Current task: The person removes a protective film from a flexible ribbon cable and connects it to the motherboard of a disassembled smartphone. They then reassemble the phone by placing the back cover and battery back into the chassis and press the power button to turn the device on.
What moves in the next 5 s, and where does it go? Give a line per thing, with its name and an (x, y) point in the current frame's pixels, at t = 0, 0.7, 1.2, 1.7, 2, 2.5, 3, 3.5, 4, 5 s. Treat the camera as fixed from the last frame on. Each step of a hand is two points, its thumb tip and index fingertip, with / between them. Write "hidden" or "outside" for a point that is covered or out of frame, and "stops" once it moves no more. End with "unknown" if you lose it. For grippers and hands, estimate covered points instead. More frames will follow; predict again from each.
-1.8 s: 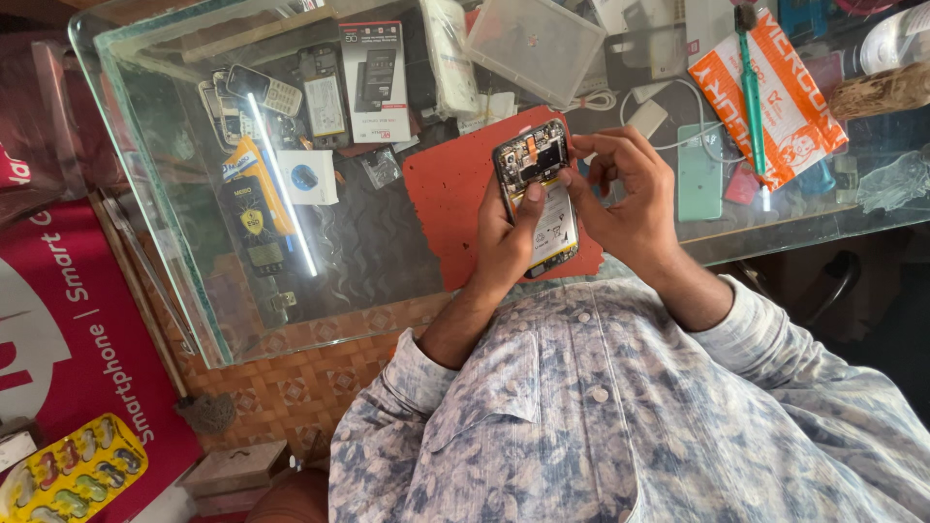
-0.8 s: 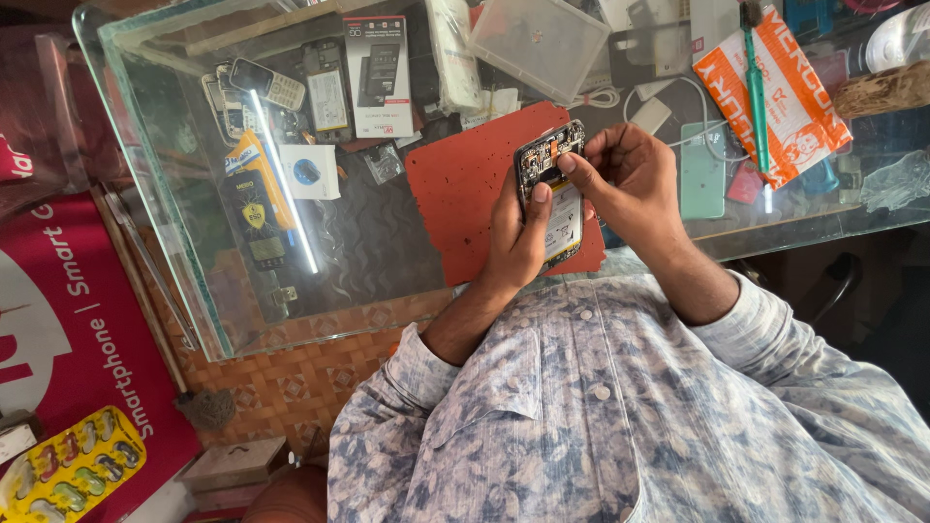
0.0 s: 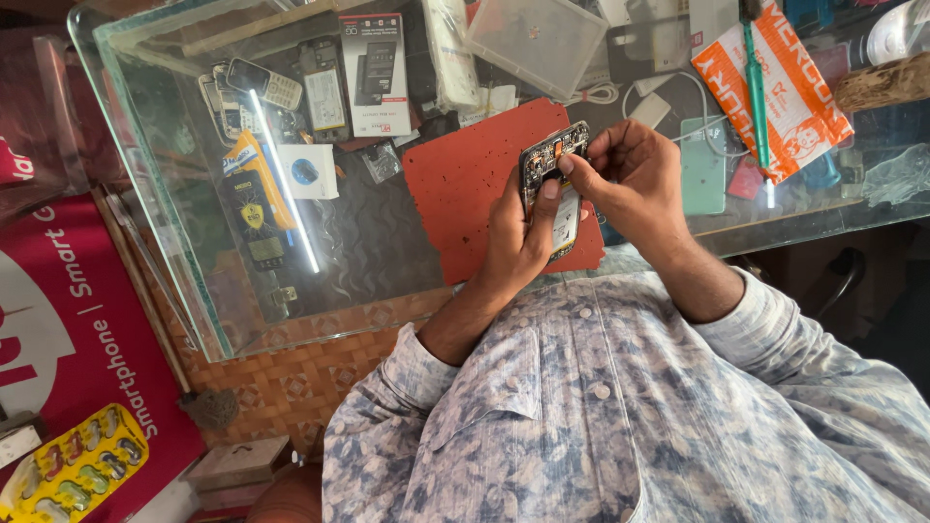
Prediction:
black smartphone with open back: (557, 192) (570, 216) (586, 211) (588, 207) (587, 210) (587, 208) (521, 167) (535, 168) (531, 177) (514, 165)
left hand: (556, 185)/(565, 165) (561, 203)/(583, 169) (581, 211)/(590, 194) (582, 213)/(582, 202) (580, 205)/(595, 186) (580, 202)/(594, 184) (462, 149)/(517, 105) (513, 151)/(510, 129) (476, 158)/(525, 145) (464, 141)/(543, 139)
right hand: (568, 158)/(592, 158) (592, 170)/(592, 166) (572, 195)/(586, 168) (580, 192)/(592, 173) (589, 187)/(589, 134) (587, 168)/(581, 141) (529, 257)/(524, 177) (563, 186)/(561, 152) (555, 174)/(558, 143) (553, 174)/(563, 126)

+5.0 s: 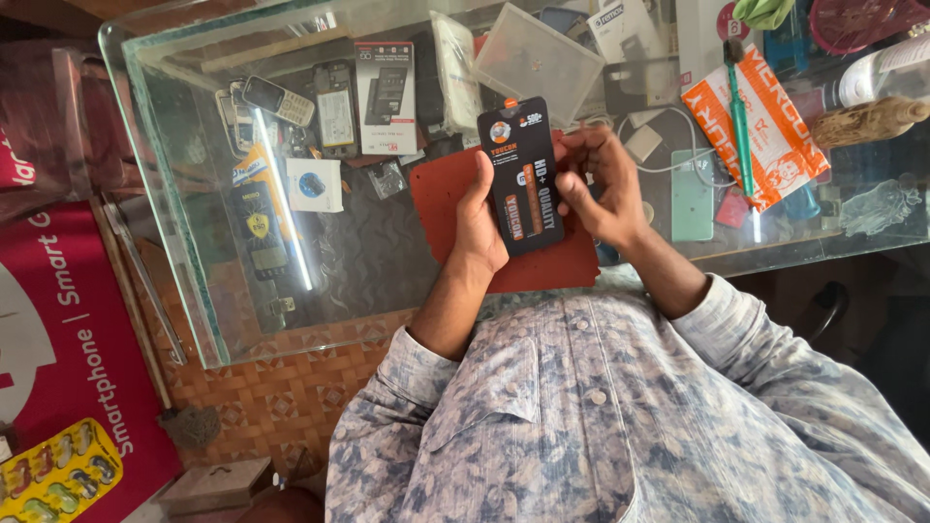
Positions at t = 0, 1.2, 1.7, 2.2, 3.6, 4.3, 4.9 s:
black smartphone with open back: (520, 176) (499, 160) (503, 166) (506, 188) (492, 178) stops
left hand: (474, 151)/(548, 152) (444, 136)/(511, 110) (442, 140)/(511, 113) (435, 162)/(514, 130) (412, 163)/(481, 111) (409, 164)/(495, 114) (414, 161)/(503, 115)
right hand: (557, 185)/(567, 141) (544, 221)/(525, 222) (531, 237)/(531, 208) (542, 251)/(552, 237) (557, 240)/(547, 188) (550, 237)/(569, 190) (550, 239)/(584, 198)

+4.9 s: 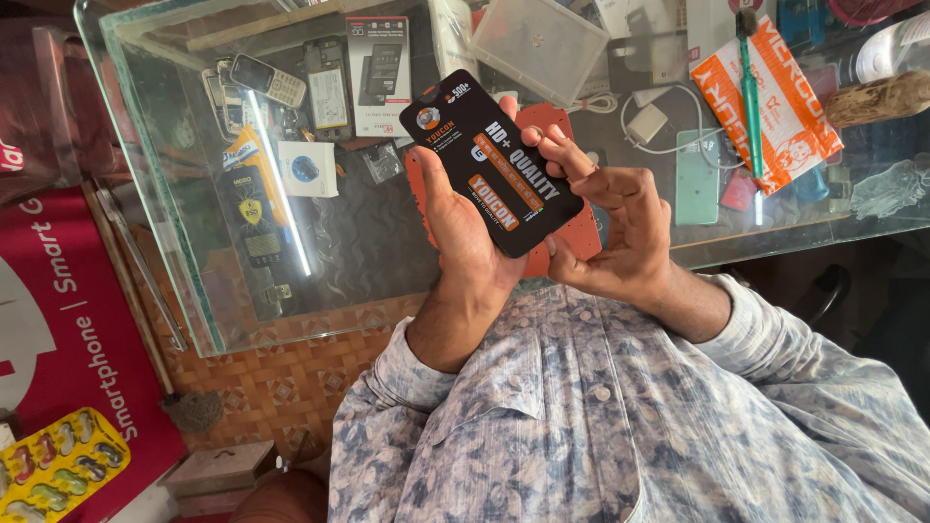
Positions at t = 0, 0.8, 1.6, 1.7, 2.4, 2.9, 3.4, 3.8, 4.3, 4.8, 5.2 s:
black smartphone with open back: (491, 164) (494, 164) (499, 160) (496, 149) (535, 135) (537, 136) (532, 143) (534, 163) (559, 177) (572, 187) (581, 195)
left hand: (408, 148)/(501, 98) (410, 150)/(511, 100) (420, 143)/(517, 99) (422, 133)/(519, 95) (487, 104)/(547, 71) (496, 102)/(552, 75) (487, 108)/(545, 75) (485, 127)/(567, 122) (510, 145)/(593, 149) (522, 160)/(602, 159) (544, 172)/(600, 184)
right hand: (551, 229)/(588, 186) (556, 225)/(593, 181) (567, 218)/(600, 173) (578, 214)/(600, 164) (613, 137)/(594, 140) (606, 141)/(593, 140) (597, 152)/(587, 152) (589, 164)/(575, 163) (596, 166)/(588, 163) (597, 170)/(587, 164) (671, 161)/(624, 122)

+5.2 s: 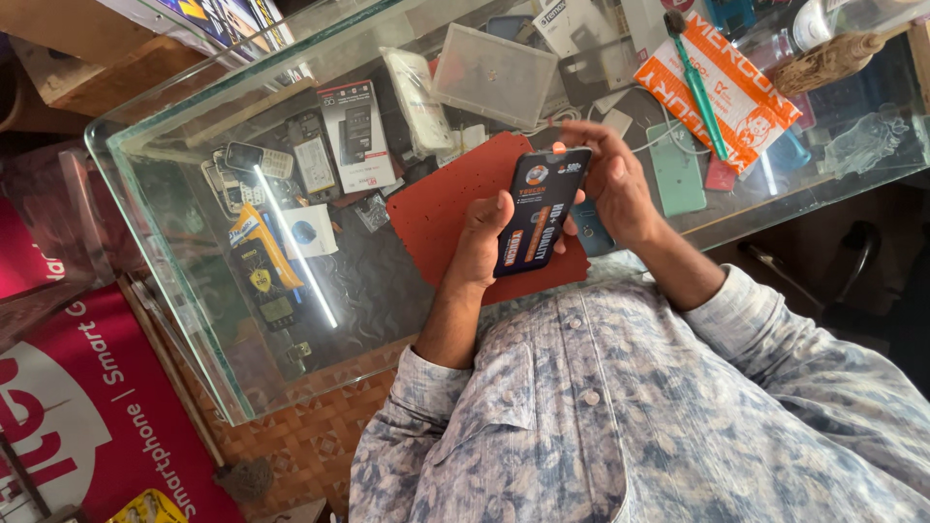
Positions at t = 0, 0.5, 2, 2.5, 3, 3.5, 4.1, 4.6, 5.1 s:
black smartphone with open back: (539, 211) (554, 215) (562, 221) (559, 221) (503, 186) (501, 171) stops
left hand: (497, 197)/(558, 197) (522, 205)/(559, 226) (539, 213)/(565, 240) (536, 210)/(567, 235) (448, 167)/(525, 143) (450, 158)/(504, 117) (448, 155)/(513, 120) (448, 162)/(510, 124) (454, 155)/(504, 115)
right hand: (615, 164)/(567, 136) (581, 174)/(578, 157) (584, 181)/(578, 177) (582, 173)/(575, 168) (583, 158)/(565, 158) (560, 151)/(551, 148) stops

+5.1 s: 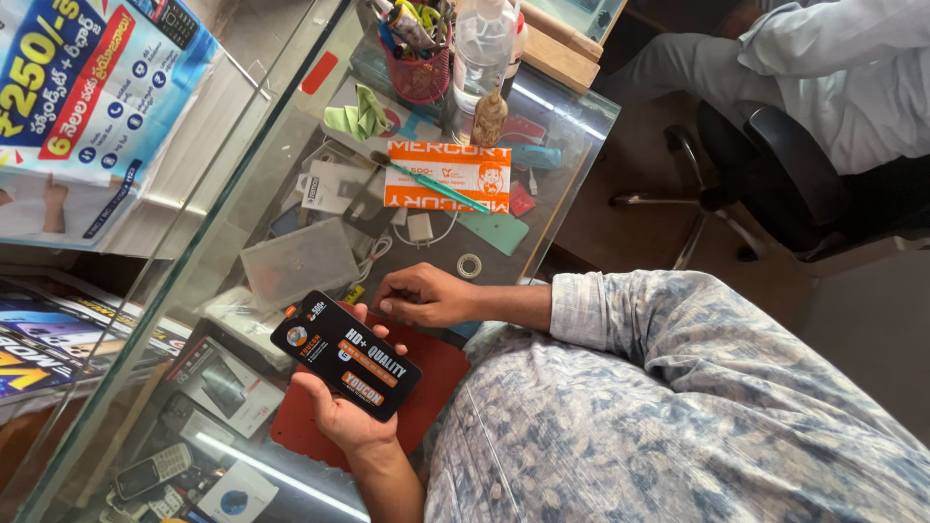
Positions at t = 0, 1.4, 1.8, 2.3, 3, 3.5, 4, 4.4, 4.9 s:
black smartphone with open back: (346, 356) (348, 362) (358, 368) stops
left hand: (291, 379)/(319, 313) (293, 380)/(342, 319) (307, 381)/(362, 329) (308, 382)/(368, 331) (310, 384)/(373, 330) (309, 383)/(371, 330) (314, 374)/(376, 319) (314, 372)/(373, 317) (311, 379)/(369, 325)
right hand: (382, 308)/(378, 309) (381, 312)/(376, 315) (396, 313)/(392, 317) stops

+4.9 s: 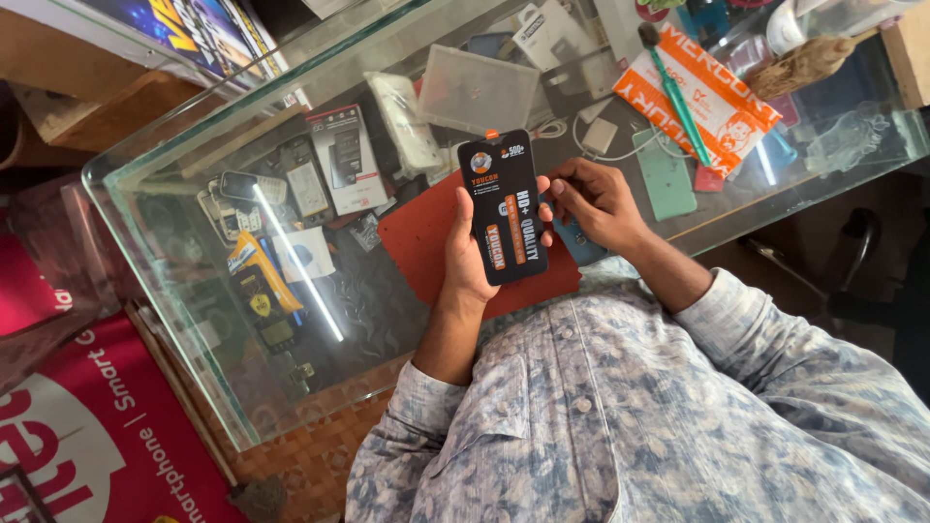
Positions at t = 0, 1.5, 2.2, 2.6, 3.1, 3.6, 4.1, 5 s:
left hand: (451, 188)/(530, 174) (448, 188)/(518, 167) (435, 187)/(493, 156) (435, 192)/(497, 156) (445, 189)/(495, 157) (446, 189)/(495, 155) (444, 188)/(494, 156) (446, 189)/(500, 159)
right hand: (556, 182)/(546, 184) (554, 184)/(544, 184) (566, 184)/(626, 108) (560, 185)/(604, 110) (557, 187)/(547, 178) stops

